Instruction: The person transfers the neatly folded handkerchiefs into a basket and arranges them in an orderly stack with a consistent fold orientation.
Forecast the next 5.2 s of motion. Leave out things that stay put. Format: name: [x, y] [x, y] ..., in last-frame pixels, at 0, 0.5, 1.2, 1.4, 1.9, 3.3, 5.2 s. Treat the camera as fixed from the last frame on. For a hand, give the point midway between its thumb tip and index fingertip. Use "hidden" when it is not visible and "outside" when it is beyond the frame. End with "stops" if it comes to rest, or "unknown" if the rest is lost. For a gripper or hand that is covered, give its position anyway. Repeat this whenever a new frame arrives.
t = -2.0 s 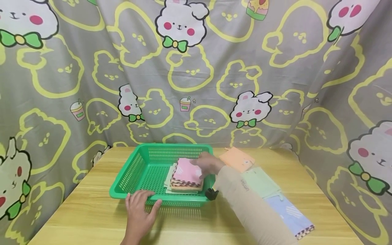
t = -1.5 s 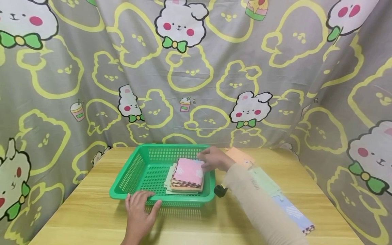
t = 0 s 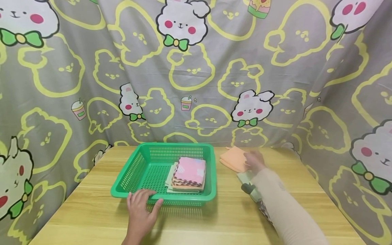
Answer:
right hand: [248, 154] [248, 166] [251, 170] [250, 169] [245, 167] [243, 163] [240, 152]

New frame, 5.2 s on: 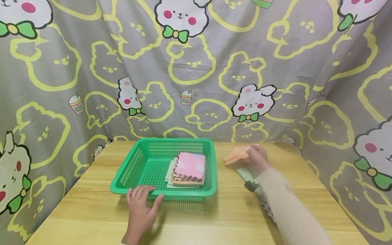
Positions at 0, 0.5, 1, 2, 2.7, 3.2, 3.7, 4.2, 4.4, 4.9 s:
orange folded handkerchief: [239, 155] [241, 155] [242, 151] [243, 143] [241, 138] [239, 137] [236, 137] [232, 135] [230, 134] [227, 136]

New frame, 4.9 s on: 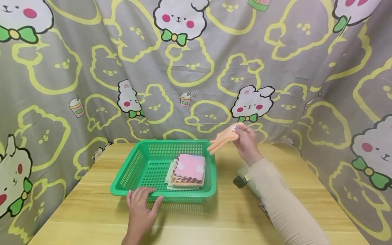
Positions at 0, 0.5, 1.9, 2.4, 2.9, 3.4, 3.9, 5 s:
orange folded handkerchief: [225, 137] [221, 138] [210, 144] [207, 145] [204, 146] [199, 147] [196, 149] [187, 149]
right hand: [236, 129] [230, 130] [218, 133] [215, 136] [212, 135] [209, 137] [205, 141] [192, 144]

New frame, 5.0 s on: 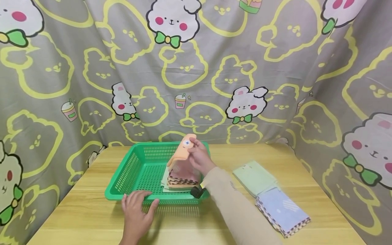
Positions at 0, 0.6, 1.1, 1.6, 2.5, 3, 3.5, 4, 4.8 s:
orange folded handkerchief: [182, 150] [179, 162] [182, 161] [182, 165] stops
right hand: [188, 145] [186, 156] [192, 156] [191, 157] [189, 155] [191, 152] [192, 148] [199, 145] [234, 148]

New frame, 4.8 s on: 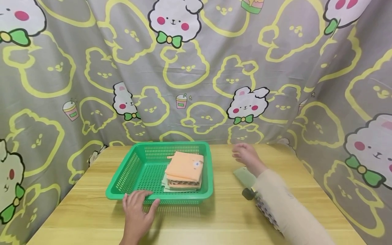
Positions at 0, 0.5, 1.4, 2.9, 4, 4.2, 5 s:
light green folded handkerchief: [247, 178] [247, 178] [249, 173] [243, 176] [243, 168] stops
right hand: [235, 148] [247, 167] [246, 165] [253, 172] [257, 164] unknown

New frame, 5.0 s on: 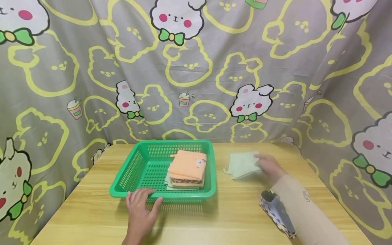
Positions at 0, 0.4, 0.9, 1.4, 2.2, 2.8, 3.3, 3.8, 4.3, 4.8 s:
light green folded handkerchief: [244, 165] [247, 162] [248, 157] [248, 155] [247, 150] [246, 146] [244, 142] [242, 141] [238, 140] [235, 138]
right hand: [256, 161] [258, 156] [259, 152] [258, 150] [257, 144] [256, 140] [255, 137] [252, 136] [250, 134] [247, 132]

